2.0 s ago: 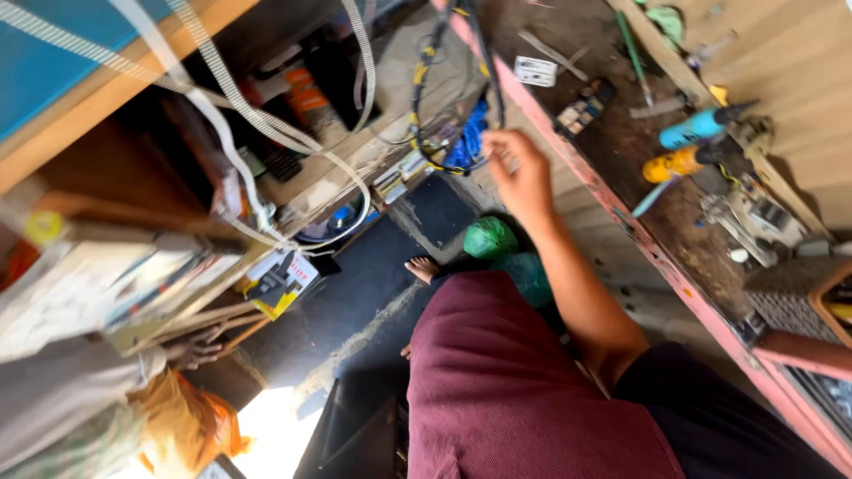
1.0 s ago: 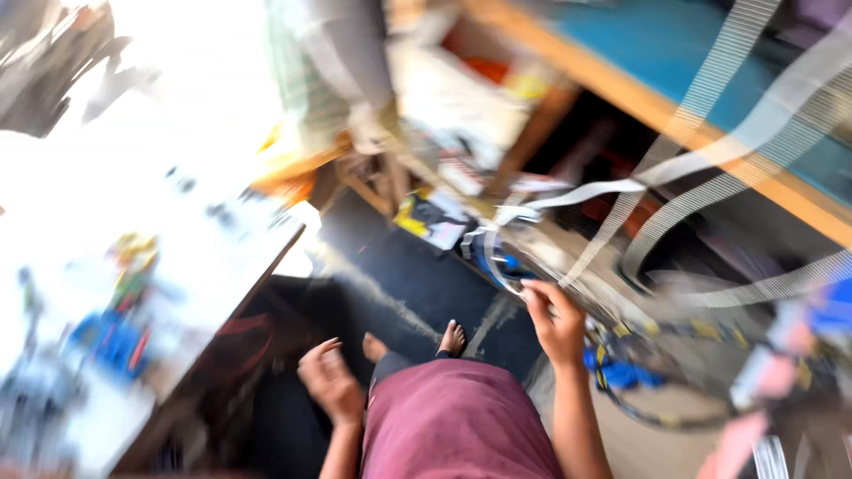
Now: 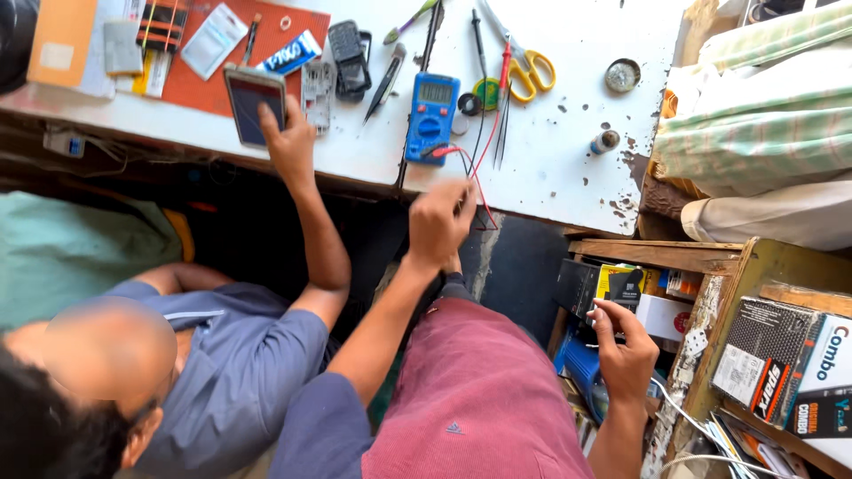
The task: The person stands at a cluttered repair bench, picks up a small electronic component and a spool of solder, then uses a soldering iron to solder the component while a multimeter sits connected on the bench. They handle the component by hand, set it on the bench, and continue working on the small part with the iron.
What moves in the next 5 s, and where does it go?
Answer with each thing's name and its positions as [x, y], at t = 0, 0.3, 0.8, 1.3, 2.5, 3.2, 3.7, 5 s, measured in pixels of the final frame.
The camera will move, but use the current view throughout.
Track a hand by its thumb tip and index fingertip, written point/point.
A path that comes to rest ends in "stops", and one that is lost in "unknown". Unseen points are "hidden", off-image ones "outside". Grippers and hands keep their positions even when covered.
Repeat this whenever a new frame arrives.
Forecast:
small electronic component: [592, 305] [597, 289] [635, 272] [621, 225] [605, 228] [599, 218] [605, 226] hidden
small red and black wire spool: [469, 104] [487, 117] [521, 143] [612, 238] [567, 228] [569, 221] [565, 228] [528, 214]
left hand: [475, 185]/[470, 183] [476, 115]/[488, 71] [521, 166]/[515, 132] [600, 259]/[606, 218] [597, 234]/[601, 223] [602, 232]/[605, 210] [603, 229]/[601, 223] [558, 210]/[557, 206]
right hand: [599, 312]/[601, 299] [601, 294]/[604, 283] [637, 279]/[639, 266] [663, 229]/[638, 215] [617, 230]/[614, 225] [612, 225]/[605, 223] [613, 233]/[611, 227] [605, 92]/[641, 26]

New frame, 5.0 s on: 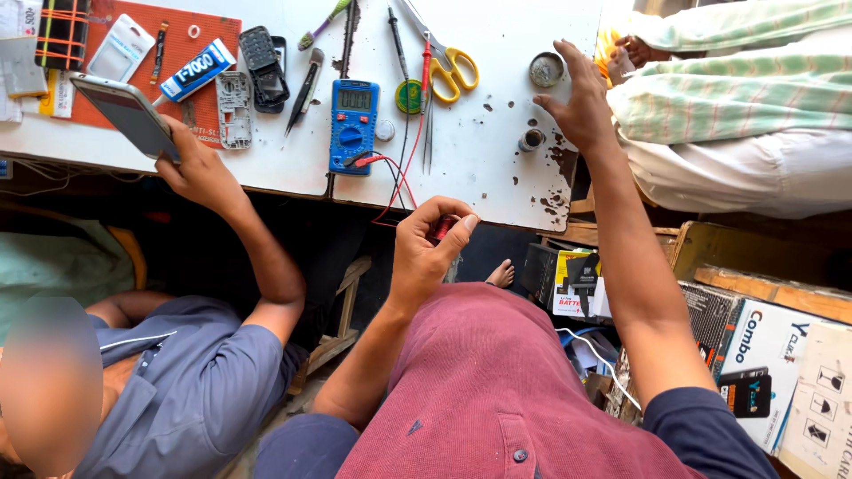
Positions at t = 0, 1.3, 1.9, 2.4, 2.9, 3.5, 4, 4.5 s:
round metal flux tin: [546, 69] [518, 237] [525, 239] [527, 238] stops
left hand: [471, 222]/[472, 217] [521, 244]/[519, 233] [525, 242]/[524, 234] [530, 244]/[527, 234] stops
right hand: [526, 92]/[552, 25] [516, 270]/[556, 218] [520, 273]/[559, 221] [523, 270]/[564, 219] stops

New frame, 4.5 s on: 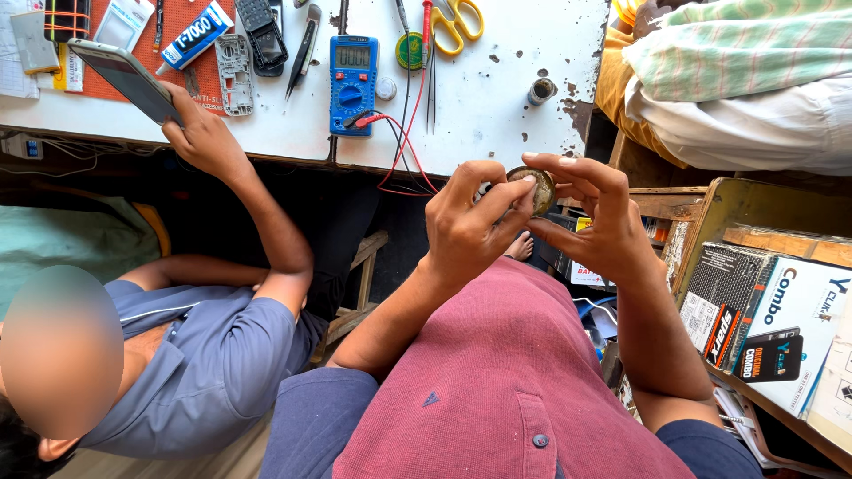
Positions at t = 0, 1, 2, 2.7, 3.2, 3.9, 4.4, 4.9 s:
round metal flux tin: [531, 189] [531, 189] [529, 189] [529, 189] [534, 187] [535, 185] [560, 144] [574, 106]
left hand: [532, 192]/[526, 181] [531, 192]/[525, 181] [532, 190]/[527, 181] [531, 189]/[524, 180] [535, 190]/[530, 179] [535, 187]/[529, 176] [531, 218]/[526, 213] [470, 196]/[467, 191]
right hand: [525, 228]/[566, 166] [525, 226]/[564, 167] [523, 227]/[564, 168] [523, 225]/[563, 166] [527, 223]/[567, 164] [527, 223]/[569, 163] [546, 173]/[600, 116] [556, 120]/[604, 69]

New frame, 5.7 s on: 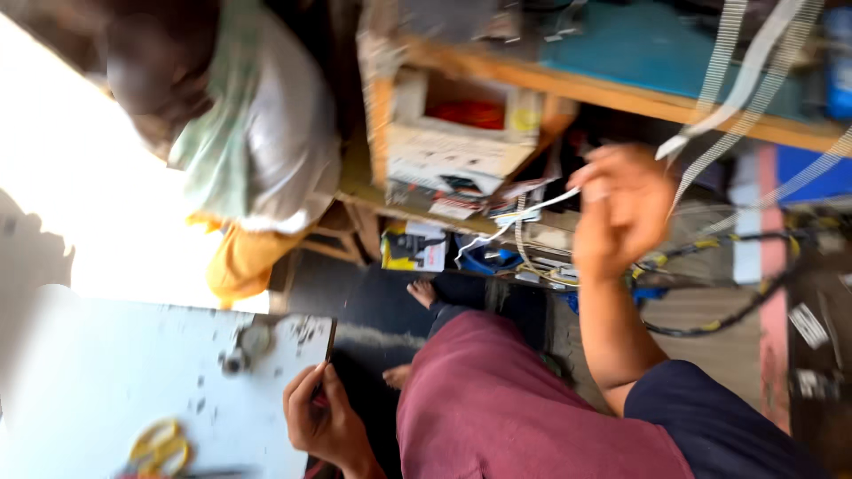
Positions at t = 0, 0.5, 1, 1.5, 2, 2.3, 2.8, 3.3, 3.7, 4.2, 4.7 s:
small electronic component: hidden hidden hidden [354, 329] [346, 312] [347, 308] hidden hidden hidden hidden hidden
small red and black wire spool: [318, 400] [300, 399] [322, 391] [356, 378] [358, 361] [360, 355] [374, 378] [386, 396] outside outside outside
green-handled soldering iron: hidden hidden hidden [445, 253] [428, 246] [428, 243] [450, 253] [459, 289] [263, 312] [238, 320] [237, 321]
left hand: [328, 368]/[319, 370] [315, 368]/[310, 367] [337, 343]/[328, 344] [360, 328]/[343, 341] [351, 314]/[341, 326] [352, 309]/[344, 319] [357, 343]/[352, 351] [390, 362]/[382, 370] [334, 459]/[324, 473] [308, 477]/outside [304, 472]/outside
right hand: [594, 185]/[612, 168] outside unknown

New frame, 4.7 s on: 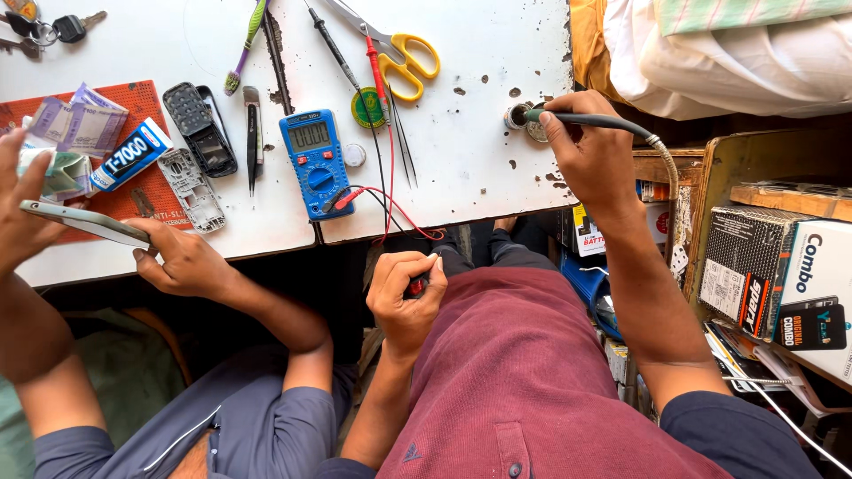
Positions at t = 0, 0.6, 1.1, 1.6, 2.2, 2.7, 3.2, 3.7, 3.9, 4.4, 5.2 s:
small electronic component: hidden hidden [574, 285] [621, 301] [619, 296] [618, 295] [615, 295] stops
small red and black wire spool: [417, 285] [427, 286] [535, 328] [582, 343] [582, 340] [582, 341] [579, 340] [576, 340] stops
green-handled soldering iron: [570, 118] [629, 150] [671, 253] [697, 277] [700, 279] [697, 277] [697, 280] [695, 282] [695, 283] [694, 291] [694, 294]
left hand: [439, 260]/[430, 260] [455, 252]/[446, 256] [566, 280]/[562, 297] [613, 295]/[613, 313] stops
right hand: [544, 116]/[550, 110] [623, 143]/[615, 143] [703, 264]/[678, 245] [715, 288]/[700, 263] [714, 289]/[701, 266] [715, 288]/[699, 265] [714, 292]/[699, 268] [708, 292]/[698, 268] [702, 294]/[699, 266] [690, 299]/[700, 275] [690, 304]/[699, 278]

